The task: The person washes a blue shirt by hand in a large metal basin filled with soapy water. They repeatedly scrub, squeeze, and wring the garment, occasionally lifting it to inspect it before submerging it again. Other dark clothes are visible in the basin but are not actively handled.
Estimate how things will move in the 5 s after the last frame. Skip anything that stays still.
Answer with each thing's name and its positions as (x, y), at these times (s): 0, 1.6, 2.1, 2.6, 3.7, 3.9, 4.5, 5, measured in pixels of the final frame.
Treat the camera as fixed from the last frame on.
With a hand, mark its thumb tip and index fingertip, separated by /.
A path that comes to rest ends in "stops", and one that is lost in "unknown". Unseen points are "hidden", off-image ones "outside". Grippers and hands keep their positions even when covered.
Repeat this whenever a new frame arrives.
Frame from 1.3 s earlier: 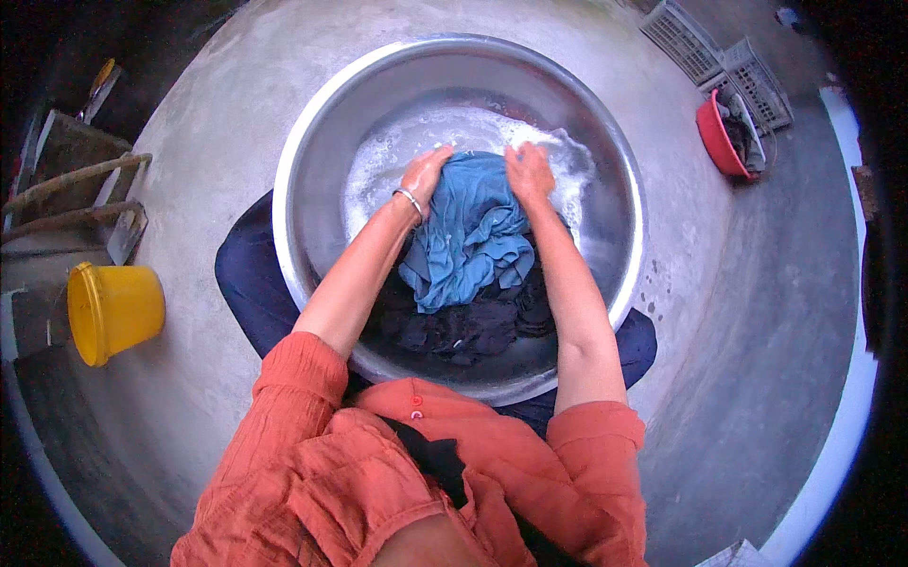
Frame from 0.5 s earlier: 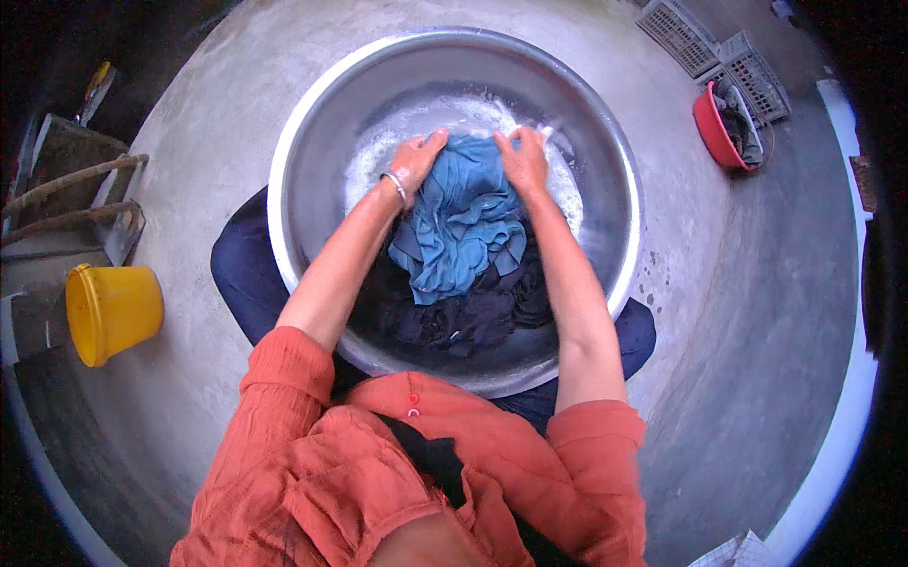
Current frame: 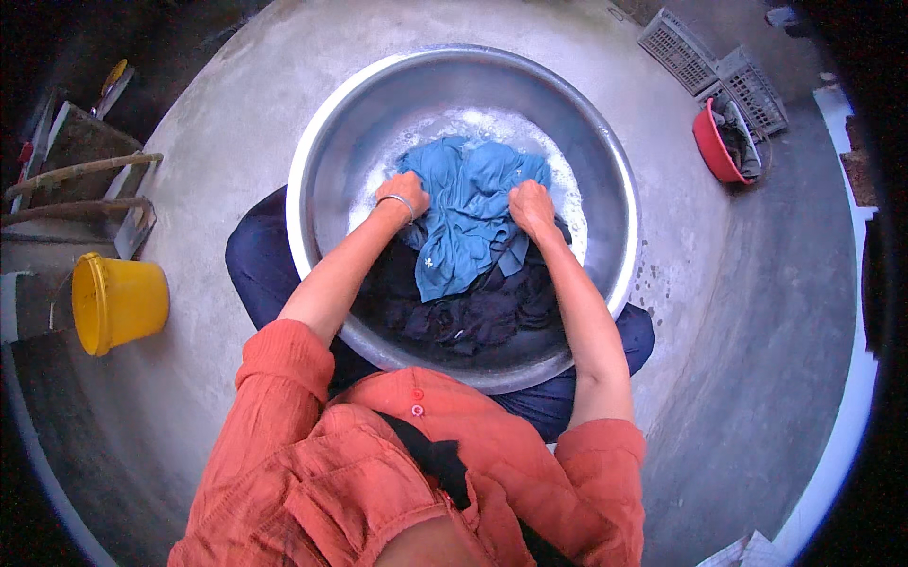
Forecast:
blue shirt: (465, 213) (465, 202) (462, 251) (467, 228) (470, 236) (464, 229) (470, 239) (444, 261)
left hand: (426, 194)/(411, 193) (447, 227)/(453, 197) (440, 216)/(436, 209) (427, 185)/(408, 157) (458, 148)/(479, 161) (426, 152)/(439, 161) (456, 159)/(468, 167) (428, 154)/(445, 174)
right hand: (514, 189)/(521, 197) (493, 224)/(499, 205) (493, 217)/(498, 212) (514, 194)/(532, 162) (497, 153)/(512, 155) (497, 170)/(516, 155) (496, 150)/(512, 150) (408, 196)/(420, 196)

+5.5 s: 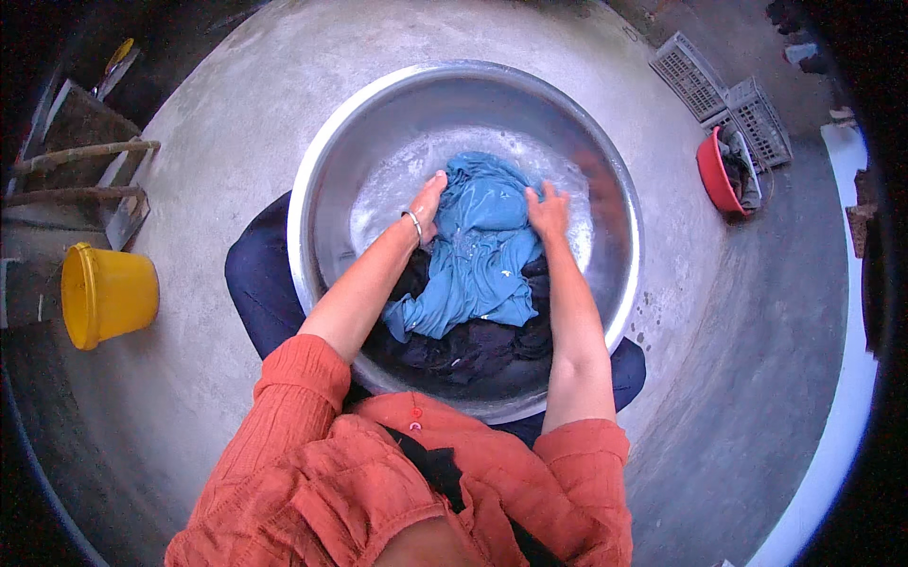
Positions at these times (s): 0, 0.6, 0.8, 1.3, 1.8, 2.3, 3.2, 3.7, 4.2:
blue shirt: (474, 247) (470, 263) (465, 252) (444, 287) (451, 274) (463, 262) (468, 256) (442, 291) (455, 268)
left hand: (439, 174)/(453, 186) (468, 181)/(489, 195) (433, 176)/(447, 193) (442, 181)/(455, 195) (440, 175)/(451, 188) (442, 180)/(456, 187) (445, 183)/(459, 193) (436, 179)/(453, 198) (443, 171)/(468, 188)
right hand: (525, 191)/(544, 180) (505, 170)/(511, 172) (508, 191)/(525, 181) (452, 191)/(455, 190) (454, 203)/(463, 193) (494, 173)/(510, 170) (525, 186)/(547, 176) (431, 210)/(435, 207) (465, 194)/(474, 184)

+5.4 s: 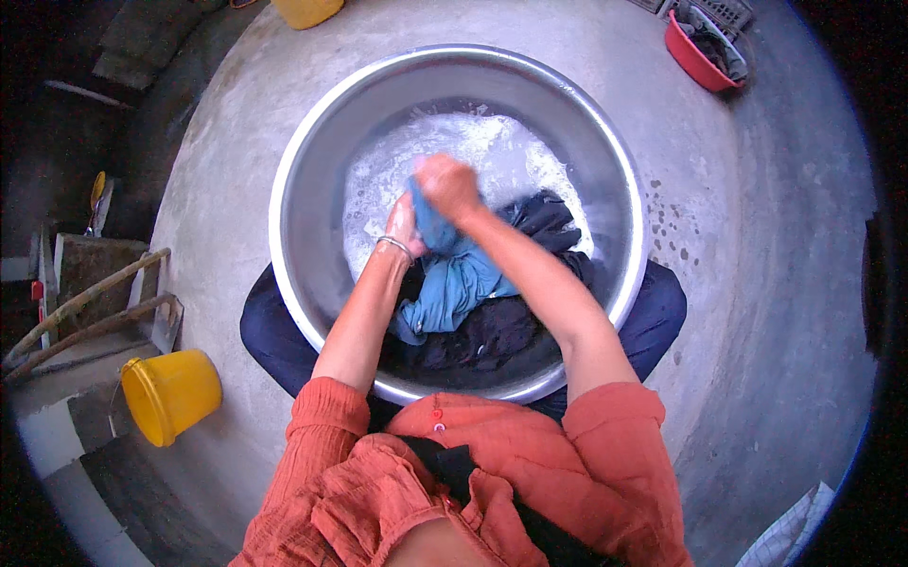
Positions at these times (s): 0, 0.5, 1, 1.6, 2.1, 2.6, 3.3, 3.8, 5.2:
blue shirt: (448, 269) (442, 272) (465, 250) (455, 267) (461, 274) (448, 224) (458, 218) (468, 211) (461, 235)
left hand: (420, 183)/(438, 189) (378, 181)/(412, 184) (416, 185)/(430, 193) (421, 178)/(440, 192) (449, 263)/(450, 226) (421, 233)/(427, 209) (436, 238)/(441, 216) (443, 224)/(427, 176) (450, 215)/(445, 213)
right hand: (415, 172)/(426, 179) (402, 215)/(405, 202) (472, 147)/(488, 132) (425, 179)/(436, 181) (482, 234)/(471, 227) (495, 236)/(428, 217) (678, 457)/(678, 464) (593, 433)/(556, 429) (456, 209)/(467, 204)

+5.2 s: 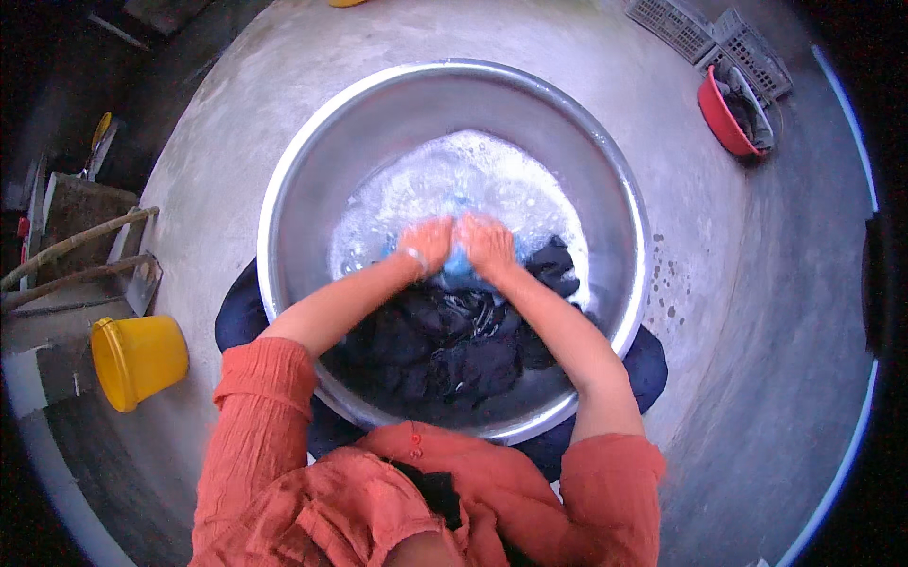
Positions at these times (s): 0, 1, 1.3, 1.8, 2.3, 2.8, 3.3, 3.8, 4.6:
blue shirt: (457, 259) (458, 239) (444, 295) (445, 253) (435, 275) (449, 240) (428, 279) (432, 249) (441, 251)
left hand: (450, 236)/(444, 232) (453, 196)/(444, 193) (449, 264)/(441, 266) (443, 185)/(432, 190) (434, 242)/(425, 244) (426, 180)/(411, 172) (436, 249)/(423, 261) (420, 196)/(417, 208) (421, 190)/(412, 193)
right hand: (457, 233)/(469, 229) (465, 185)/(473, 188) (450, 268)/(458, 264) (443, 189)/(453, 199) (443, 246)/(447, 247) (475, 174)/(494, 171) (440, 257)/(447, 257) (445, 200)/(451, 209) (468, 199)/(479, 200)

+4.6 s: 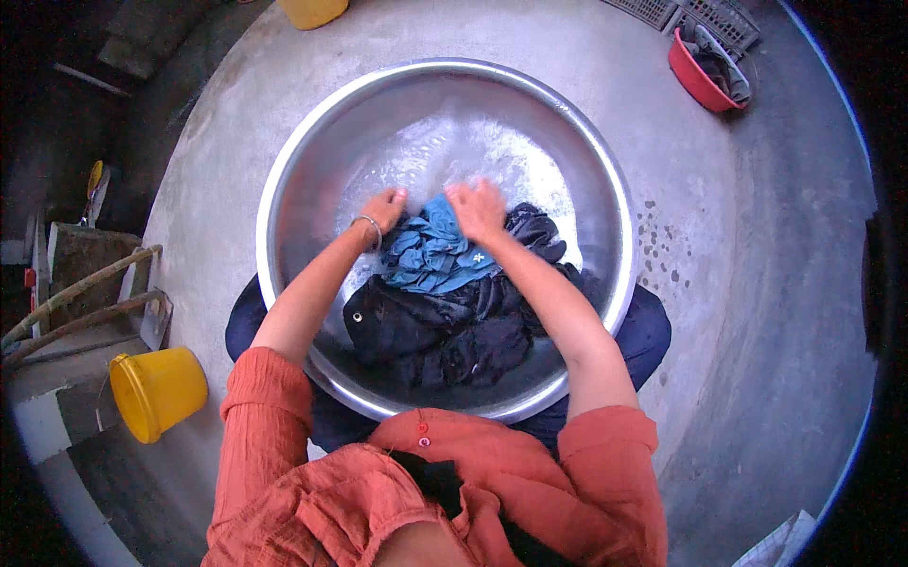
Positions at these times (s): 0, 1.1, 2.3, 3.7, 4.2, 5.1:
blue shirt: (433, 247) (427, 241) (430, 227) (443, 210) (381, 213) (459, 283)
left hand: (405, 191)/(398, 195) (413, 198)/(399, 204) (395, 281)/(387, 268) (408, 222)/(398, 217) (372, 196)/(398, 195) (448, 246)/(440, 243)
right hand: (451, 192)/(462, 192) (433, 217)/(439, 208) (486, 205)/(491, 180) (471, 174)/(475, 174) (354, 256)/(361, 242) (465, 188)/(478, 164)

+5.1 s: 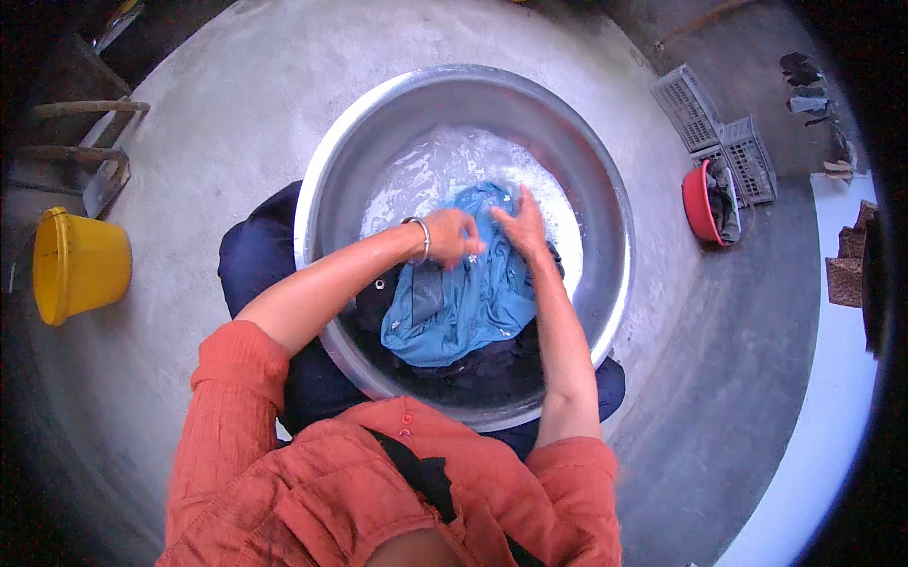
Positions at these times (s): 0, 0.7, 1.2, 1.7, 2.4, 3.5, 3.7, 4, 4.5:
blue shirt: (461, 288) (482, 235) (465, 243) (468, 267) (459, 259) (461, 258) (465, 237) (449, 263) (463, 247)
left hand: (483, 255)/(467, 246) (442, 169)/(444, 179) (436, 188)/(430, 192) (453, 172)/(452, 206) (433, 159)/(450, 186) (479, 189)/(493, 205) (434, 174)/(442, 192) (430, 160)/(454, 184) (433, 176)/(449, 193)
right hand: (498, 207)/(517, 192) (573, 190)/(586, 192) (509, 178)/(518, 175) (420, 221)/(432, 225) (416, 218)/(430, 213) (492, 172)/(494, 182) (528, 181)/(552, 186) (436, 205)/(447, 196) (512, 178)/(535, 176)

